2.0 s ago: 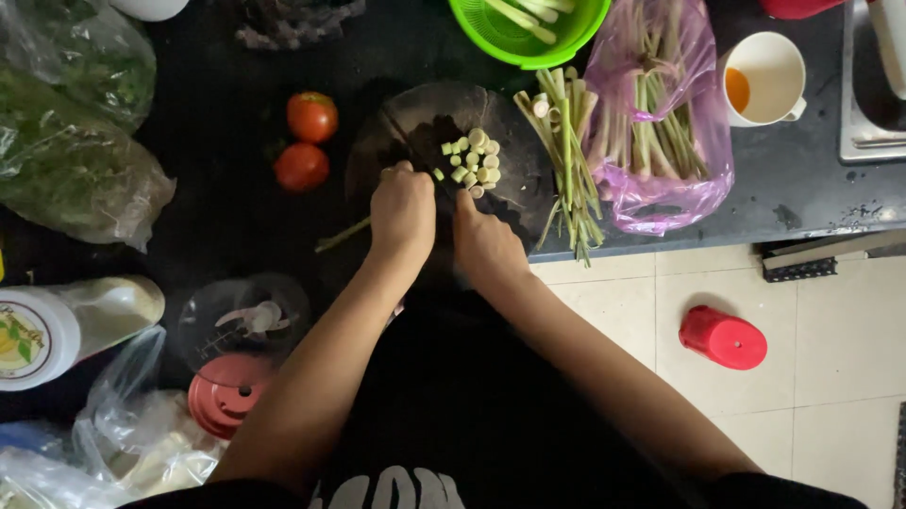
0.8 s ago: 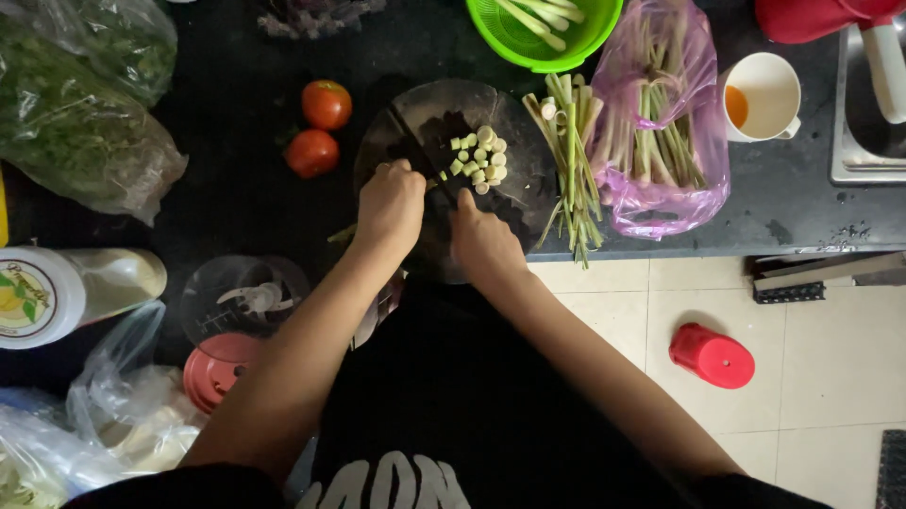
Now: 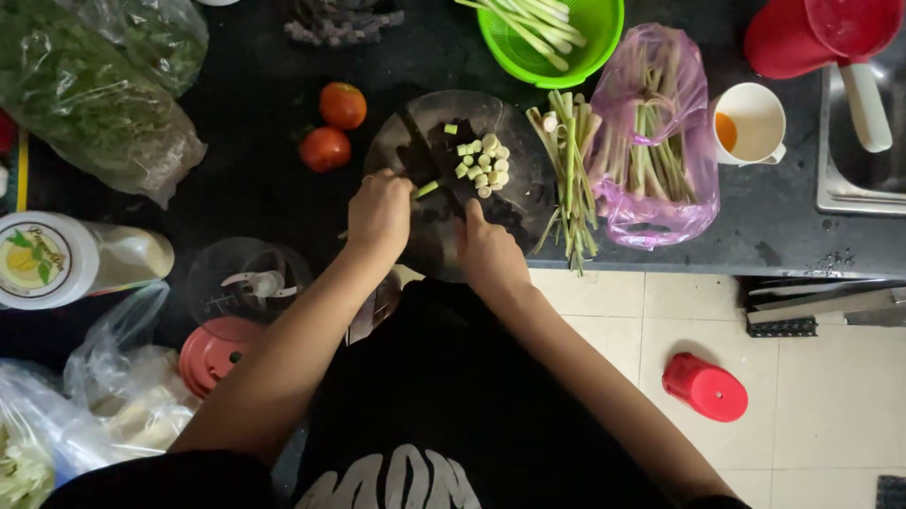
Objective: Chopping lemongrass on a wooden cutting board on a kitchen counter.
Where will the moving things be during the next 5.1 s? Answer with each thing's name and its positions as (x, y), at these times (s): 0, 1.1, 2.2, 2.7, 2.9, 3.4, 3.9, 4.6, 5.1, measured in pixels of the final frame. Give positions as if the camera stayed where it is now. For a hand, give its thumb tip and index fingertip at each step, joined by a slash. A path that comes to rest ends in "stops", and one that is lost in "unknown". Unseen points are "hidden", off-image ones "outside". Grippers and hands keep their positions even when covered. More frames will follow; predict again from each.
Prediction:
dark-bladed kitchen knife: (449, 187) (436, 192) (480, 209) (495, 216) (478, 217) (479, 210) (479, 195) (462, 202) (450, 189)
single lemongrass stalk: (389, 211) (385, 216) (432, 216) (549, 162) stops
single lemongrass stalk: hidden hidden hidden hidden (546, 6) (505, 47) (382, 197) (368, 205) (370, 209)
left hand: (400, 198)/(404, 197) (400, 197)/(402, 203) (469, 156)/(458, 151) (574, 55)/(575, 61) (557, 31)/(554, 36) (527, 39)/(528, 30) (411, 186)/(413, 182) (408, 184)/(412, 181) (415, 186)/(413, 190)
right hand: (459, 224)/(475, 218) (450, 230)/(463, 211) (484, 231)/(496, 222) (488, 236)/(500, 231) (482, 237)/(495, 231) (476, 236)/(487, 235) (485, 229)/(495, 223) (469, 235)/(480, 226) (460, 229)/(469, 220)

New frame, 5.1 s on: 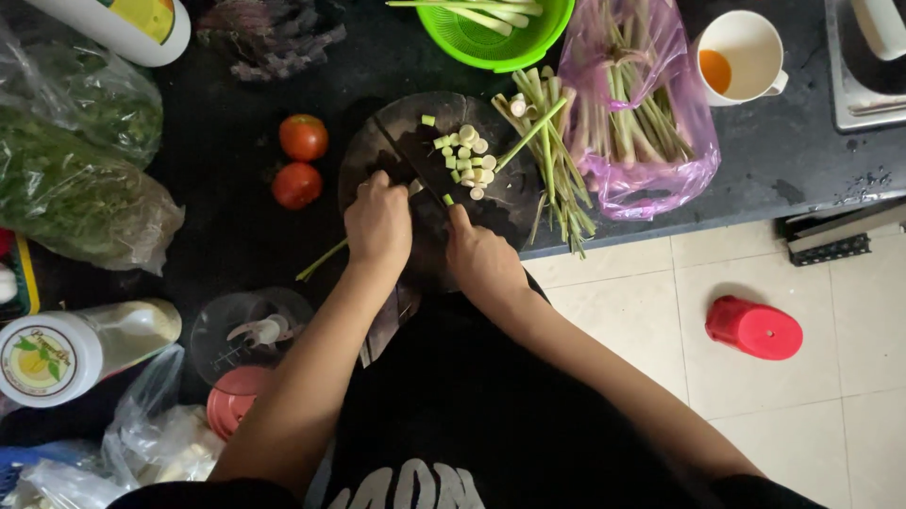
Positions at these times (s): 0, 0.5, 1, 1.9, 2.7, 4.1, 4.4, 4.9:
dark-bladed kitchen knife: (433, 194) (428, 189) (428, 200) (423, 199) (419, 203) (449, 191) (453, 191) (433, 186)
single lemongrass stalk: (360, 233) (361, 237) (356, 234) (354, 233) (353, 233) (367, 221) (377, 220) (378, 219)
left hand: (398, 199)/(398, 202) (407, 200)/(407, 205) (395, 202)/(400, 204) (394, 196)/(394, 200) (381, 203)/(385, 202) (407, 191)/(408, 183) (397, 199)/(401, 199) (403, 200)/(406, 203)
right hand: (452, 232)/(460, 219) (450, 222)/(452, 214) (447, 237)/(455, 221) (444, 238)/(449, 224) (434, 234)/(442, 220) (453, 222)/(463, 207) (456, 225)/(467, 212) (449, 217)/(453, 202)

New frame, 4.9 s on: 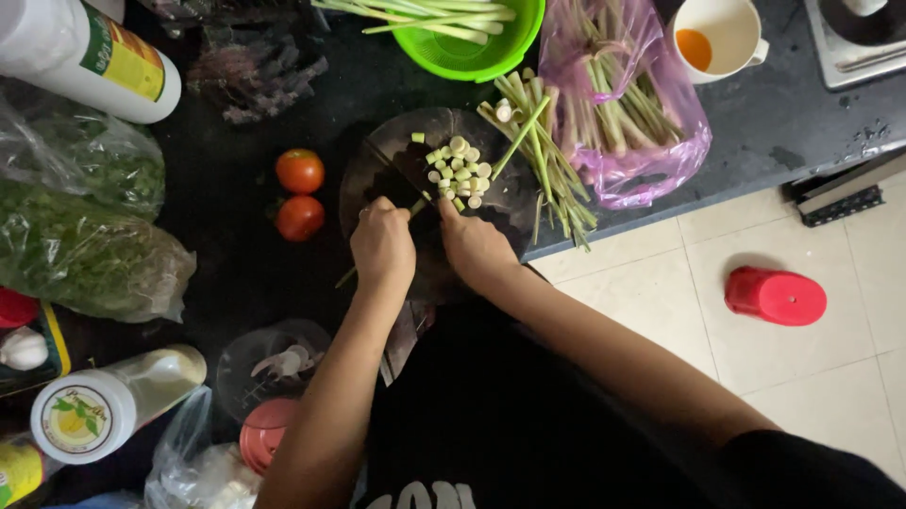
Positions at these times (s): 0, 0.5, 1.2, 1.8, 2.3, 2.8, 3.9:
dark-bladed kitchen knife: (429, 202) (426, 212) (417, 215) (407, 212) (400, 226) (445, 212) (442, 222)
single lemongrass stalk: (381, 242) (375, 245) (366, 245) (365, 250) (362, 255) (386, 233) hidden
left hand: (402, 220)/(405, 222) (396, 220)/(398, 223) (378, 235)/(377, 225) (378, 232)/(381, 231) (375, 233)/(376, 229) (393, 205)/(384, 199) (523, 90)/(523, 85)
right hand: (448, 229)/(450, 214) (444, 238)/(449, 226) (434, 246)/(442, 230) (426, 236)/(428, 224) (425, 246)/(424, 235) (460, 237)/(469, 225) (448, 251)/(455, 239)

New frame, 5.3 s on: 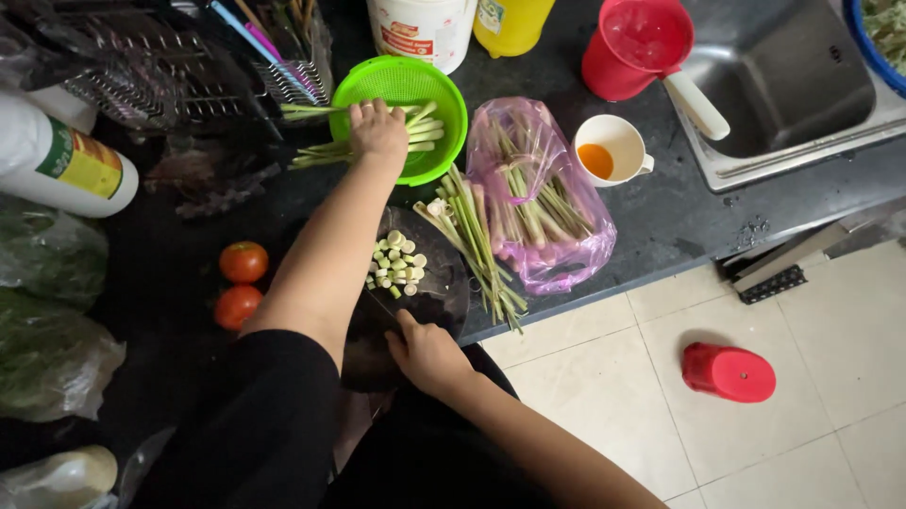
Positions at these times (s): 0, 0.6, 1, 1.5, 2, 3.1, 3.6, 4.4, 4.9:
dark-bladed kitchen knife: (389, 314) (383, 316) (389, 321) (409, 328) (399, 340) (367, 339) (363, 333) (363, 319) (366, 323)
small bunch of lemongrass stalks: (361, 112) (363, 106) (281, 347) (304, 379) (302, 388) (301, 389) (310, 393) (307, 384) (311, 371)
left hand: (397, 122)/(393, 111) (381, 111)/(373, 111) (290, 349)/(283, 332) (311, 375)/(307, 356) (332, 374)/(315, 353) (334, 353)/(333, 353) (331, 348)/(329, 349) (329, 344)/(330, 344) (338, 348)/(334, 334)
right hand: (390, 336)/(403, 325) (387, 339)/(402, 330) (393, 347)/(403, 326) (428, 358)/(440, 344) (414, 366)/(418, 345) (392, 359)/(389, 340) (385, 354)/(381, 333) (381, 342)/(388, 331) (388, 352)/(387, 329)

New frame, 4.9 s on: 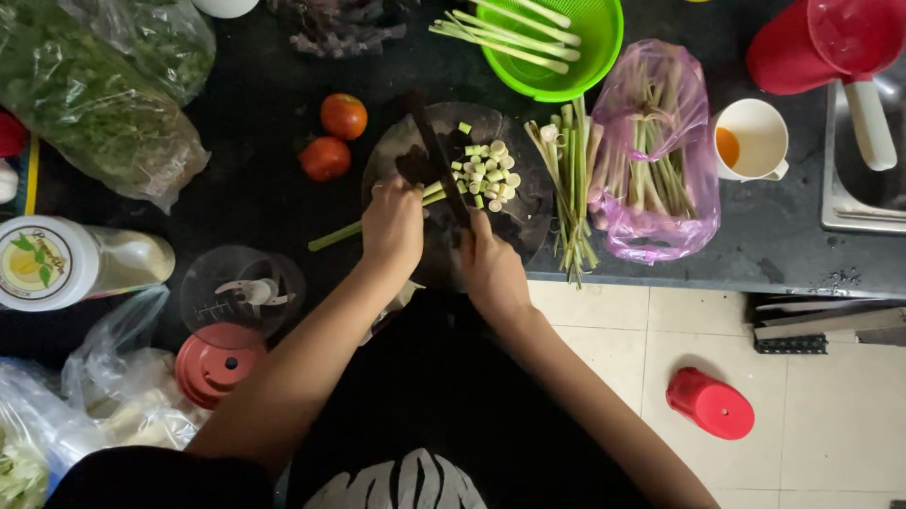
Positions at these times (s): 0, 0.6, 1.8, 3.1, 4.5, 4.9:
dark-bladed kitchen knife: (456, 198) (450, 199) (439, 199) (433, 196) (424, 194) (424, 199)
left hand: (410, 212)/(411, 198) (410, 203)/(413, 207) (408, 210)/(406, 208) (389, 207)/(394, 209) (390, 207)/(391, 206) (384, 212)/(388, 214)
right hand: (464, 234)/(471, 213) (460, 234)/(469, 228) (453, 227)/(452, 204) (441, 224)/(448, 213) (434, 223)/(446, 211) (434, 222)/(445, 214)

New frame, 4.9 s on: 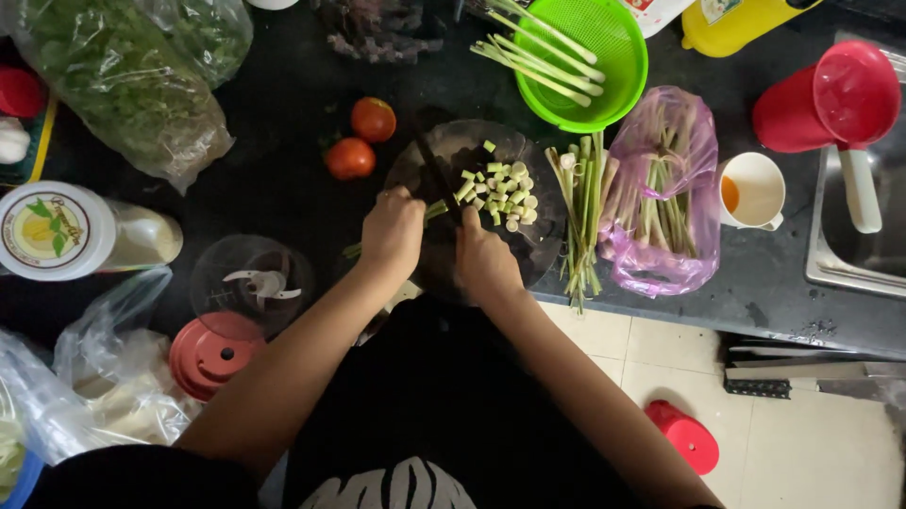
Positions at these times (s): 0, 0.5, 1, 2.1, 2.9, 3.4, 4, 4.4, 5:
dark-bladed kitchen knife: (452, 205) (448, 203) (443, 212) (467, 213) (578, 279) (540, 261) (517, 245) (540, 220) (644, 118)
pile of chopped lemongrass pieces: (501, 194) (501, 194) (501, 194) (501, 194) (501, 194) (499, 185) (506, 193) (522, 169) (610, 77)
left hand: (410, 213)/(413, 216) (411, 216)/(412, 218) (413, 216)/(413, 213) (412, 212)/(391, 219) (558, 147)/(553, 126) (535, 194)/(524, 141) (531, 173)/(528, 151) (553, 138)/(559, 115) (628, 10)/(631, 15)
right hand: (459, 229)/(470, 223) (459, 232)/(463, 224) (448, 240)/(461, 226) (470, 243)/(483, 235) (573, 301)/(571, 308) (533, 269)/(532, 285) (507, 263)/(516, 271) (521, 236)/(529, 245) (635, 137)/(630, 141)

